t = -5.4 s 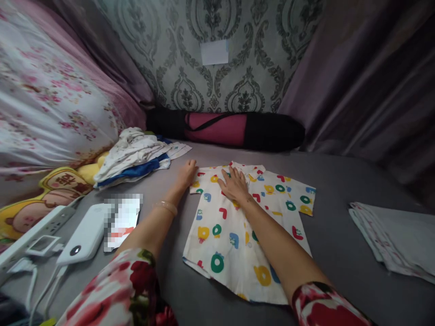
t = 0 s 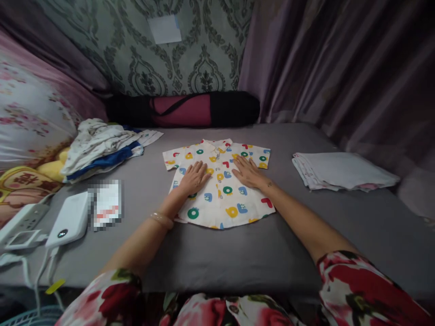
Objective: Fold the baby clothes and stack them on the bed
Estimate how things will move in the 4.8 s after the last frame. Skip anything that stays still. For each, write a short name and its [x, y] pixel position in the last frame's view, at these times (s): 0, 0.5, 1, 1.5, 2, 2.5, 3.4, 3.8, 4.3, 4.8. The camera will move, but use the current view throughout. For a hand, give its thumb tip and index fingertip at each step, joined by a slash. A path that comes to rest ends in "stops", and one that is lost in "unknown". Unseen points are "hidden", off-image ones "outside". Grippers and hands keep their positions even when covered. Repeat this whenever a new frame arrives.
left hand: [210, 175]/[207, 165] [186, 210]/[189, 191] [218, 231]/[217, 223] [214, 217]/[217, 222] [206, 208]/[207, 194] [194, 199]/[190, 185] [188, 184]/[188, 172] [187, 181]/[187, 174] [248, 154]/[249, 157] [274, 159]/[268, 154]
right hand: [233, 171]/[234, 160] [241, 226]/[232, 207] [228, 231]/[223, 223] [229, 205]/[228, 214] [217, 259]/[206, 232] [238, 207]/[235, 191] [244, 195]/[243, 180] [261, 235]/[251, 211] [271, 183]/[270, 190] [266, 196]/[268, 201]

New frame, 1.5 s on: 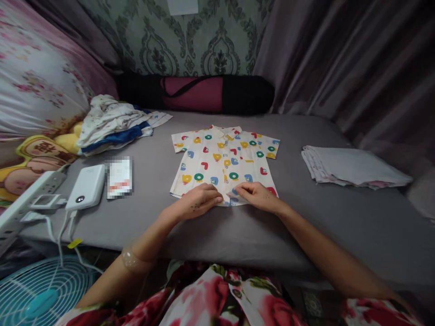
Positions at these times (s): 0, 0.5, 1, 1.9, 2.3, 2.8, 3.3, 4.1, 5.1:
left hand: [222, 197]/[223, 203] [212, 190]/[213, 178] [200, 182]/[197, 168] [196, 167]/[195, 156] [194, 164]/[195, 158] [258, 142]/[259, 145] [283, 151]/[276, 145] [245, 130]/[243, 130] [230, 144]/[228, 135]
right hand: [236, 188]/[234, 197] [222, 234]/[212, 211] [244, 192]/[241, 177] [250, 181]/[250, 168] [264, 218]/[256, 197] [278, 172]/[276, 179] [272, 185]/[273, 190] [265, 188]/[262, 187] [261, 181]/[256, 188]

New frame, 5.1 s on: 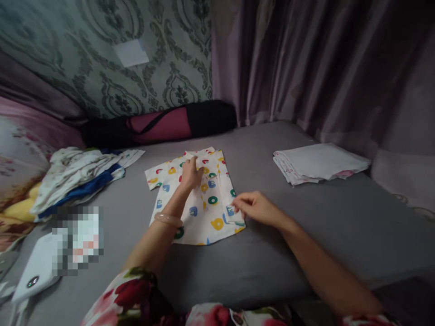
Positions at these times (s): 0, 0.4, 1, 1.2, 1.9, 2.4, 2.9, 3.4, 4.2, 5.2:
white baby shirt with colorful letters: [199, 194] [190, 196] stops
left hand: [202, 169]/[199, 160] [242, 233]/[245, 219] [242, 243]/[245, 219] [242, 242]/[245, 219] [244, 247]/[243, 220] [228, 229]/[231, 212] [202, 210]/[204, 199] [203, 212]/[205, 203] [206, 217]/[207, 209] [190, 219]/[190, 208]
right hand: [235, 202]/[233, 211] [222, 180]/[218, 173] [209, 162]/[214, 156] [209, 162]/[213, 153] [201, 163]/[199, 155] [198, 159]/[198, 155] [196, 158]/[198, 151] [197, 151]/[197, 146] [223, 188]/[223, 175] [228, 214]/[226, 198]

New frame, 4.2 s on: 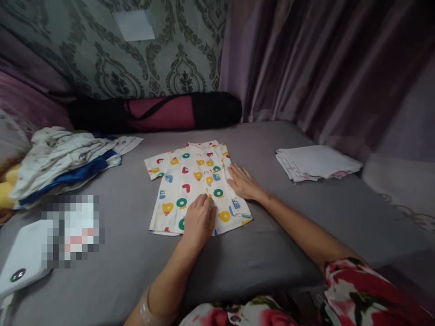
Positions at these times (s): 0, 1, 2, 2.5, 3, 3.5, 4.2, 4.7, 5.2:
white baby shirt with colorful letters: [198, 186] [198, 186] [199, 186] [202, 187] [211, 186] stops
left hand: [214, 207]/[215, 200] [199, 209]/[198, 199] [159, 214]/[156, 223] [160, 211]/[162, 216] [185, 220]/[190, 212] [186, 217]/[192, 214] [181, 226]/[189, 219] [193, 221]/[193, 227] [192, 217]/[192, 202]
right hand: [230, 180]/[229, 168] [236, 206]/[233, 190] [144, 177]/[150, 167] [159, 158]/[157, 158] [200, 162]/[203, 162] [206, 158]/[209, 156] [185, 146]/[185, 148] [185, 146]/[185, 146] [180, 151]/[181, 147]

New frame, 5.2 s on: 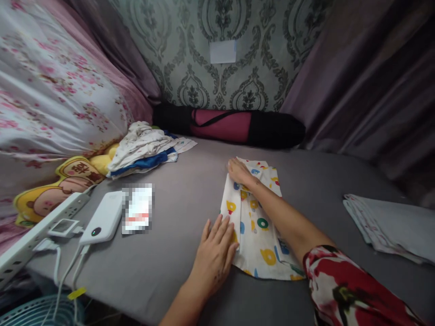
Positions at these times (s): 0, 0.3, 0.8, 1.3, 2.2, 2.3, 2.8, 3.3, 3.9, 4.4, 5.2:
white baby shirt with colorful letters: [258, 214] [255, 214] [255, 214] [255, 214] [259, 218] [261, 218] [258, 215] [258, 215] [258, 213] [257, 212] [254, 197]
left hand: [233, 243]/[235, 226] [244, 259]/[242, 232] [245, 263]/[250, 247] [187, 227]/[199, 218] [233, 243]/[230, 237] [242, 254]/[237, 245] [241, 246]/[238, 248] [241, 233]/[241, 216] [240, 263]/[241, 240] [223, 255]/[238, 253] [225, 217]/[223, 214]
right hand: [229, 165]/[229, 161] [222, 170]/[229, 162] [224, 172]/[228, 164] [216, 198]/[221, 184] outside/[232, 324] [272, 285]/[260, 278] [286, 257]/[281, 259] [281, 249]/[272, 227] [291, 279]/[279, 250] [303, 276]/[284, 263] [291, 231]/[287, 223]

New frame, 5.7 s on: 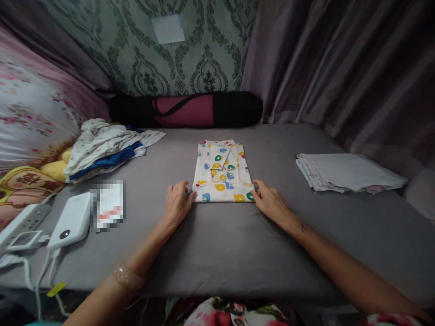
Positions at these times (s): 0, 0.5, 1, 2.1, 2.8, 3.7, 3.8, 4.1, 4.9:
left hand: [194, 192]/[192, 185] [221, 194]/[221, 179] [196, 177]/[196, 168] [164, 170]/[176, 174] [214, 193]/[217, 181] [217, 192]/[215, 177] [216, 191]/[214, 177] [216, 192]/[215, 178] [209, 191]/[211, 180]
right hand: [255, 191]/[252, 183] [237, 207]/[223, 195] [227, 198]/[214, 187] [194, 205]/[184, 194] [224, 200]/[211, 187] [208, 155]/[211, 147] [208, 156]/[211, 147] [222, 145]/[228, 140] [200, 146]/[203, 140]

